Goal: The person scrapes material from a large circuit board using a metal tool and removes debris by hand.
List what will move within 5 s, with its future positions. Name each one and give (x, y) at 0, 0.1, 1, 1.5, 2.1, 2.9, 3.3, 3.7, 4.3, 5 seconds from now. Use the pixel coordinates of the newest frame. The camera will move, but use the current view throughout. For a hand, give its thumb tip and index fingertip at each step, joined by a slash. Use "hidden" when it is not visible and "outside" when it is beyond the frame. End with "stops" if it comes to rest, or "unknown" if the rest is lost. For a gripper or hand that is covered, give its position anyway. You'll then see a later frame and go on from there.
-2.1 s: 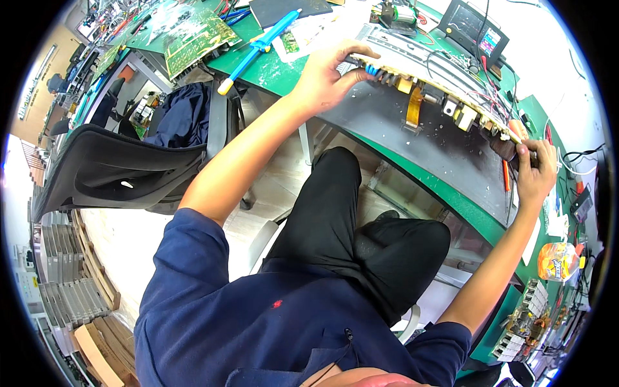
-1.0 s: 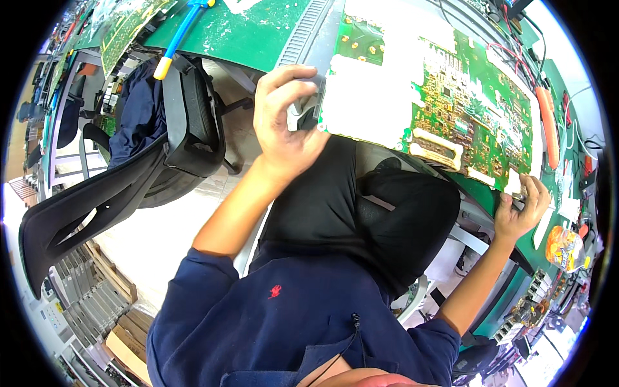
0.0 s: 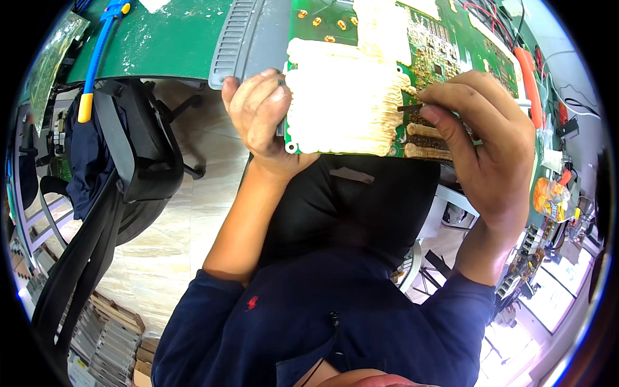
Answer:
large green circuit board with white coating: (411, 68) (409, 70) (402, 74) (406, 74) (413, 75) (411, 78) (412, 78) (414, 77) (420, 78) (412, 78)
metal scalpel: (455, 104) (453, 104) (449, 104) (443, 103) (442, 105) (438, 117) (441, 117) (440, 111) (440, 109) (441, 114)
left hand: (339, 120)/(280, 94) (342, 124)/(280, 95) (359, 146)/(282, 95) (360, 156)/(281, 93) (359, 144)/(284, 85) stops
right hand: (433, 108)/(433, 96) (434, 106)/(434, 94) (414, 104)/(417, 94) (435, 109)/(419, 84) (446, 111)/(449, 99) (437, 122)/(447, 111) (453, 123)/(463, 110) (447, 118)/(455, 103) (436, 115)/(437, 99) (443, 118)/(452, 106)

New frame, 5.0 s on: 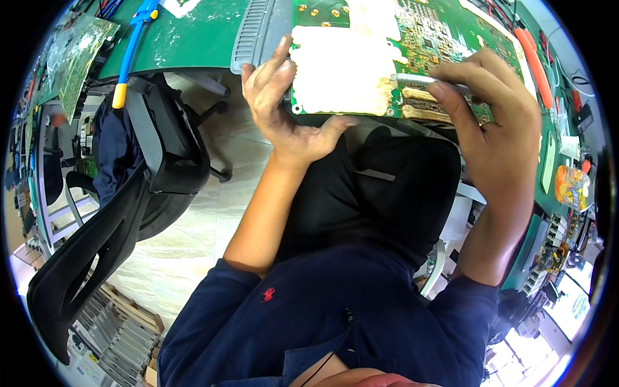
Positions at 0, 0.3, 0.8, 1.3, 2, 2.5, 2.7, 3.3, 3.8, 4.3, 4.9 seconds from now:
large green circuit board with white coating: (408, 53) (412, 51) (413, 52) (411, 48) (408, 50) (411, 48) (412, 48) (421, 53) (416, 55) (412, 56) (410, 56)
metal scalpel: (440, 83) (438, 92) (446, 94) (439, 86) (435, 80) (438, 88) (436, 78) (440, 87) (434, 76) (427, 73) (426, 76)
left hand: (368, 122)/(295, 65) (368, 123)/(298, 66) (369, 116)/(295, 61) (363, 103)/(297, 57) (370, 115)/(300, 59) (371, 117)/(298, 61) (372, 117)/(302, 60) (368, 116)/(299, 61) stops
right hand: (442, 86)/(448, 74) (445, 98)/(450, 87) (457, 101)/(464, 92) (443, 91)/(448, 80) (448, 81)/(460, 71) (438, 86)/(445, 79) (445, 77)/(455, 67) (433, 88)/(440, 76) (430, 76)/(433, 69) stops

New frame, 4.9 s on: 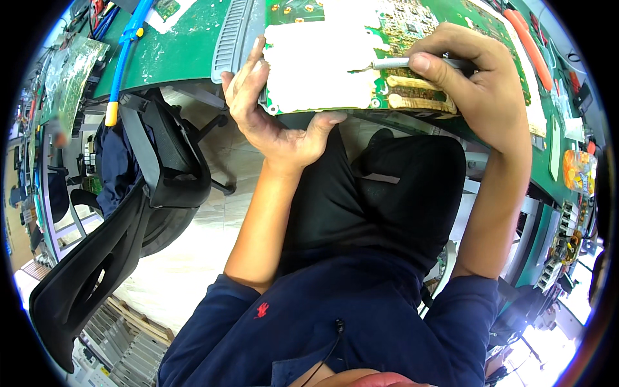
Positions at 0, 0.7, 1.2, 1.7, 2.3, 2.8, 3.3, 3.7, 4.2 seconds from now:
large green circuit board with white coating: (389, 44) (392, 36) (391, 37) (391, 41) (395, 44) (403, 42) (392, 45) (381, 36) (379, 37)
metal scalpel: (411, 63) (385, 74) (347, 54) (345, 16) (565, 90) (560, 130) (556, 101) (432, 77) (419, 74)
left hand: (351, 114)/(261, 67) (357, 119)/(271, 67) (356, 117)/(272, 64) (356, 117)/(272, 66) (354, 116)/(268, 67) (336, 110)/(244, 69) (349, 115)/(261, 68) (356, 118)/(268, 64) (359, 119)/(268, 69)
right hand: (413, 63)/(419, 55) (387, 71)/(384, 51) (374, 50)/(365, 35) (348, 31)/(362, 34) (548, 82)/(547, 85) (555, 129)/(556, 137) (555, 117)/(549, 108) (450, 89)/(447, 67) (431, 81)/(429, 63)

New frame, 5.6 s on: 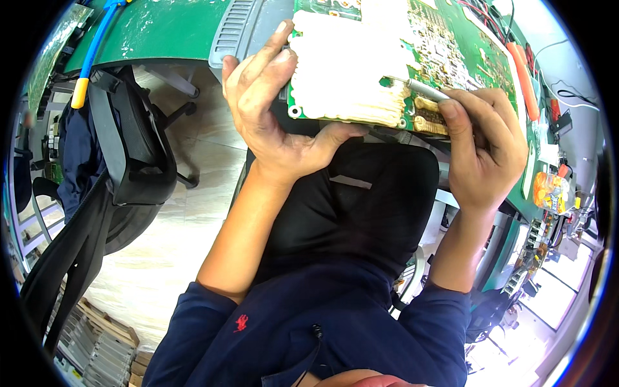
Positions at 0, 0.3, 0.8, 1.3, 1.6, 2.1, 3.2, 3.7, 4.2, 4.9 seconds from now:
large green circuit board with white coating: (411, 56) (415, 58) (416, 56) (415, 55) (415, 54) (416, 55) (416, 57) (420, 55) stops
metal scalpel: (437, 96) (437, 94) (436, 96) (436, 96) (437, 97) (444, 98) (427, 97) (425, 94) (429, 90) (433, 90)
right hand: (442, 101)/(452, 91) (444, 100)/(453, 86) (445, 106)/(454, 90) (439, 101)/(450, 89) (442, 105)/(452, 92) (454, 107)/(459, 89) (425, 103)/(440, 97) (421, 96)/(438, 93) (427, 91)/(440, 84) (419, 85)/(433, 85)

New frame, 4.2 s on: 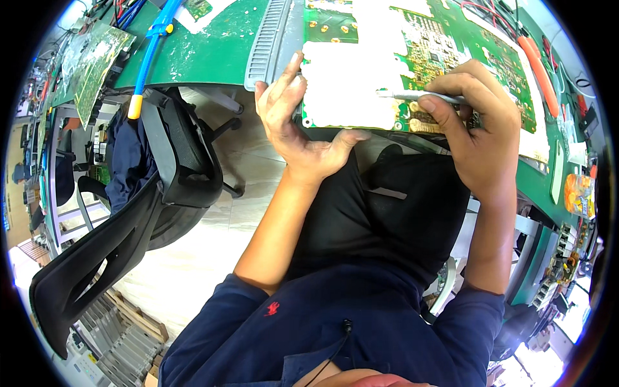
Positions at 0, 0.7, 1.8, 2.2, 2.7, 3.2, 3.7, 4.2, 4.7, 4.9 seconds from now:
metal scalpel: (429, 97) (431, 96) (426, 84) (424, 95) (423, 92) (426, 80) (414, 90) (423, 76) (399, 70) (411, 83)
right hand: (429, 98)/(439, 89) (418, 93)/(431, 91) (415, 88)/(435, 72) (422, 99)/(433, 87) (422, 91)/(427, 85) (418, 77)/(429, 68) (417, 88)/(424, 83) (414, 79)/(424, 70) (410, 71)/(421, 53) (417, 80)/(427, 70)

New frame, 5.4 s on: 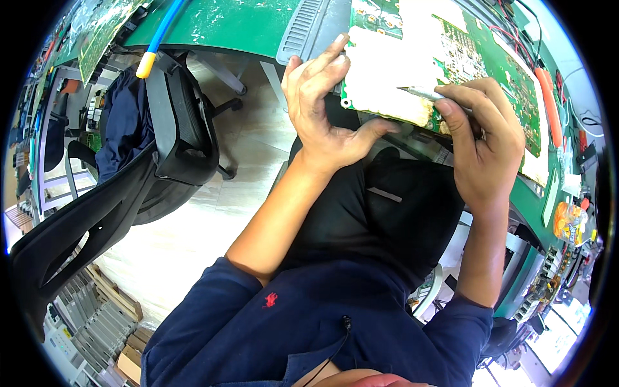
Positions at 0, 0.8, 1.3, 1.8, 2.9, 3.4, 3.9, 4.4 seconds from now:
metal scalpel: (445, 99) (443, 92) (442, 84) (438, 86) (437, 83) (434, 75) (440, 87) (492, 81)
right hand: (440, 100)/(444, 92) (445, 97)/(443, 83) (444, 89)/(443, 77) (443, 90)/(441, 77) (442, 87)/(439, 74) (442, 77)/(438, 62) (453, 96)/(457, 82) (472, 84)/(478, 77)

